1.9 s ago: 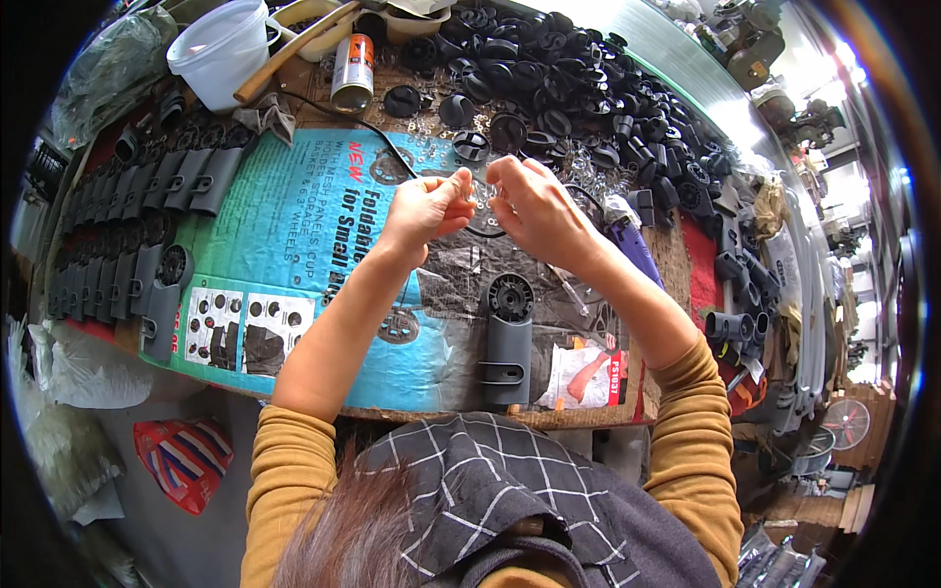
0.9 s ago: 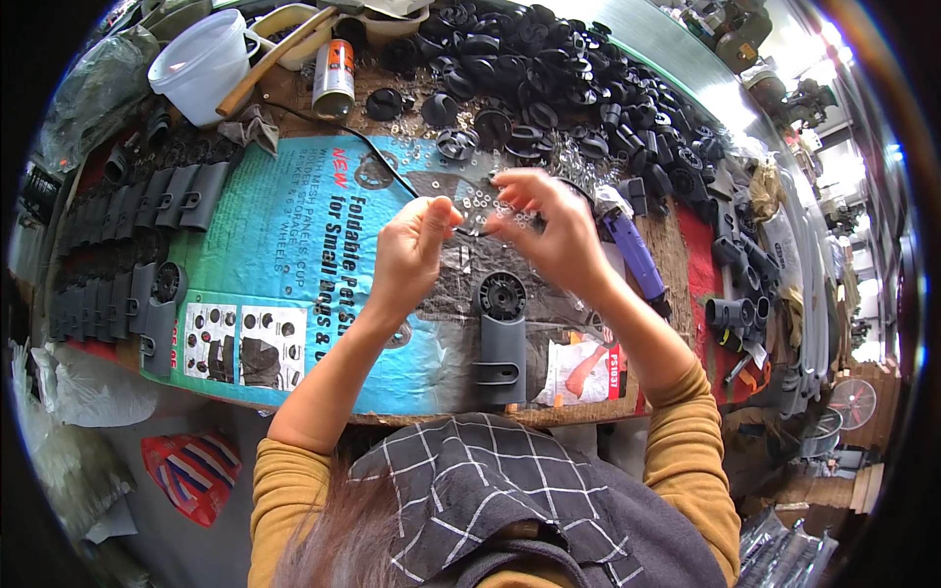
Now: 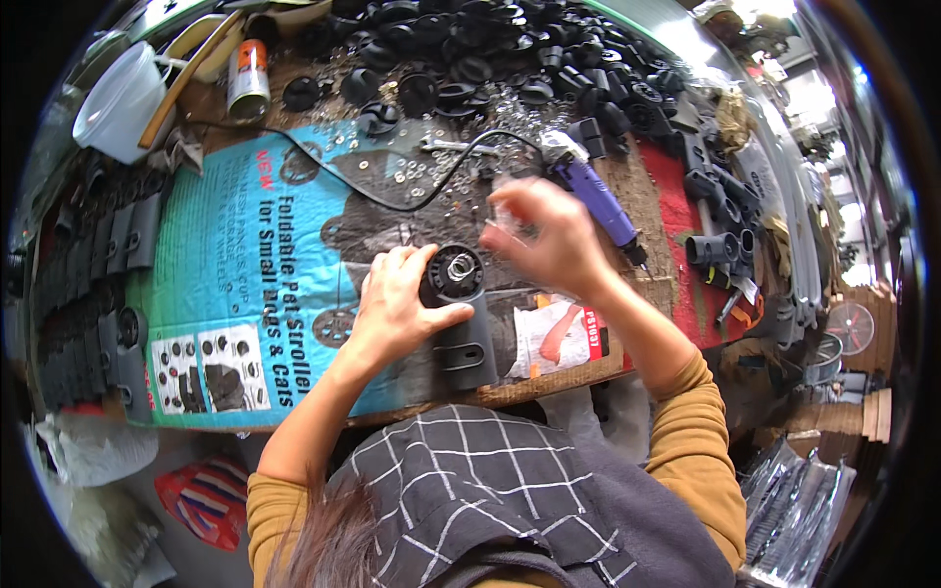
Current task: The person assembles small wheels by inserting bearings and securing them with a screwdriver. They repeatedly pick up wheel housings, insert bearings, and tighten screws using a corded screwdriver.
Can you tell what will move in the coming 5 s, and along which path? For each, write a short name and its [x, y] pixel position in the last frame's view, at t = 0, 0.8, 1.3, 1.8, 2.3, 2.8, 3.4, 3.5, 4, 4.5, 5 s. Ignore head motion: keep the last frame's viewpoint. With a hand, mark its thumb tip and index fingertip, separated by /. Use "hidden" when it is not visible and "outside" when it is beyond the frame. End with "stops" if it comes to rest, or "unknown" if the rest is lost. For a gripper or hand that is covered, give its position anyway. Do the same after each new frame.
gray plastic housing with round hub: [462, 319] [463, 321] [459, 334] [464, 330] [487, 344] [469, 329] [428, 336] [428, 335] [426, 335] [430, 341] [424, 343]
black round cap with tube socket: hidden [517, 289] [458, 275] [461, 275] [499, 281] [468, 290] hidden hidden hidden hidden hidden
left hand: [464, 313]/[428, 245] [459, 320]/[424, 245] [463, 318]/[432, 251] [458, 297]/[437, 269] [507, 276]/[494, 259] [490, 342]/[448, 275] [449, 289]/[423, 247] [451, 291]/[424, 248] [454, 288]/[425, 248] [455, 298]/[424, 249] [445, 293]/[413, 243]
right hand: [492, 234]/[501, 208] [531, 308]/[523, 275] [474, 280]/[464, 250] [472, 294]/[464, 260] [496, 324]/[477, 271] [476, 338]/[476, 294] [453, 230]/[452, 222] [430, 180]/[432, 175] [418, 185]/[423, 182] [407, 211]/[413, 207] [426, 280]/[426, 275]

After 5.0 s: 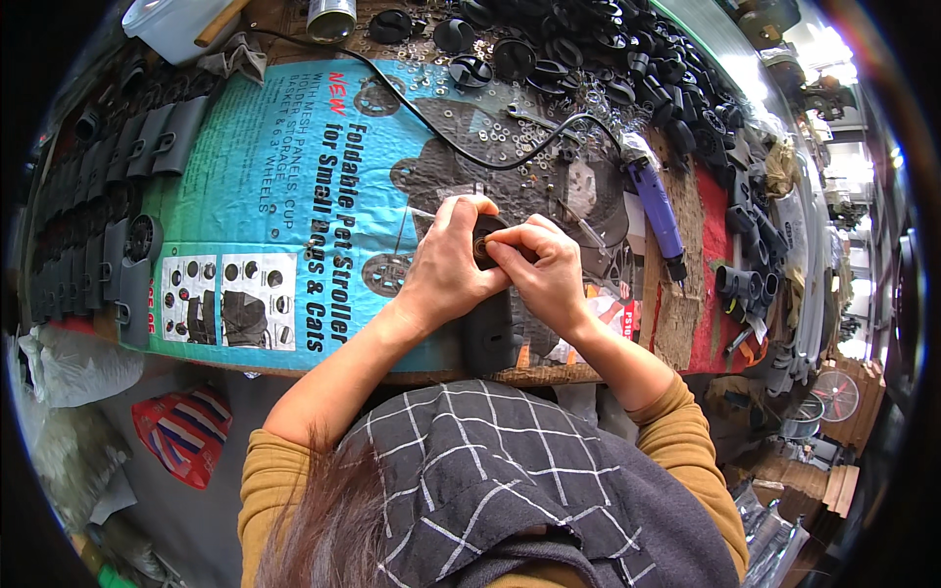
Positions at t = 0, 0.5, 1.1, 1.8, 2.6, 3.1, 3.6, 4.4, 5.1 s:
gray plastic housing with round hub: [487, 309] [520, 295] [520, 293] [515, 295] stops
purple corded electric screwdriver: [654, 204] [654, 204] [654, 204] [654, 204] [702, 217] [731, 258] [723, 266] [704, 268] [709, 209]
left hand: [505, 262]/[486, 204] [552, 258]/[525, 208] [548, 256]/[526, 205] [541, 251]/[526, 206] [539, 253]/[527, 240] [539, 252]/[527, 240] [546, 256]/[531, 238] [535, 253]/[535, 207] [543, 250]/[532, 205]
right hand: [492, 245]/[492, 240] [541, 128]/[542, 125] [533, 139]/[543, 137] [542, 173]/[546, 173] [663, 225]/[689, 199] [757, 274]/[723, 198] [719, 286]/[657, 204] [656, 299]/[624, 187] [661, 216]/[649, 157]

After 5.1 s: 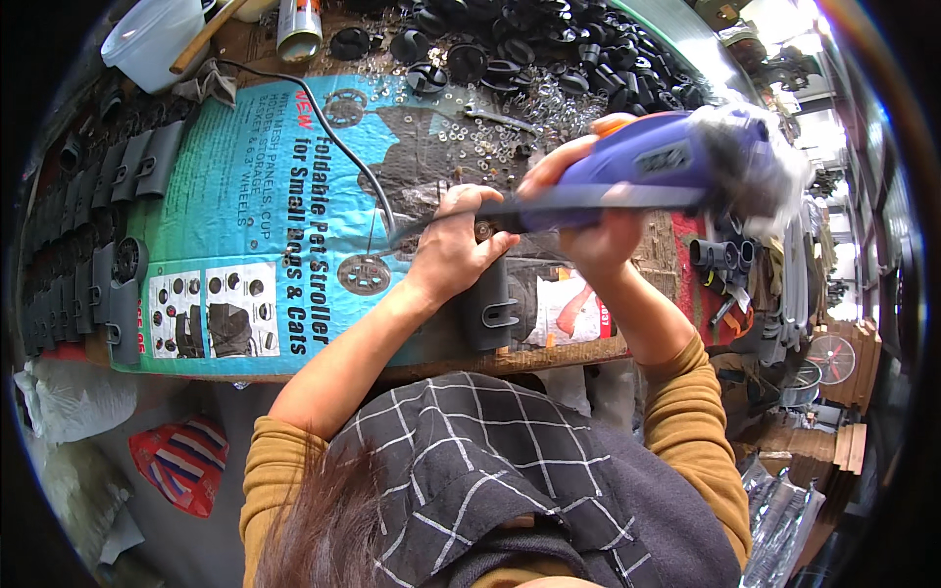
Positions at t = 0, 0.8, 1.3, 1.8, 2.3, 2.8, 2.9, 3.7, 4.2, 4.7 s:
gray plastic housing with round hub: [487, 288] [666, 192] hidden hidden hidden hidden hidden hidden hidden hidden
purple corded electric screwdriver: [654, 166] [583, 178] stops
gray plastic housing with round hub: [125, 298] [125, 298] [125, 298] [125, 298] [125, 298] [148, 304] [162, 306] [491, 274] stops
left hand: [510, 238]/[494, 196] [600, 191]/[586, 149] [496, 164]/[466, 130] [449, 157]/[416, 128] [152, 231]/[123, 217] [156, 284]/[121, 254] [170, 281]/[137, 239] [460, 213]/[439, 191] [484, 254]/[472, 223] [496, 281]/[466, 205]
right hand: [607, 178]/[594, 130] [675, 192]/[662, 190] [696, 133]/[693, 139] [605, 64]/[617, 69] [634, 96]/[629, 94] [460, 361]/[418, 319] [459, 300]/[429, 252] [397, 109]/[398, 96] [449, 108]/[452, 102] [483, 146]/[494, 135]

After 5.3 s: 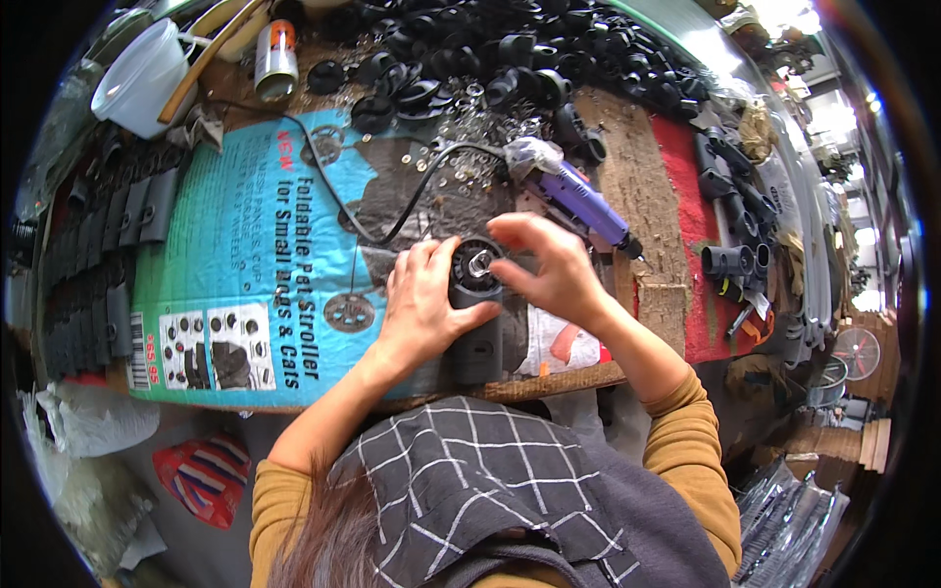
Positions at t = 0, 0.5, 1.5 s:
black round cap with tube socket: hidden [577, 128] [503, 261]
right hand: [495, 262]/[495, 227] [589, 126]/[588, 125] [517, 287]/[514, 239]

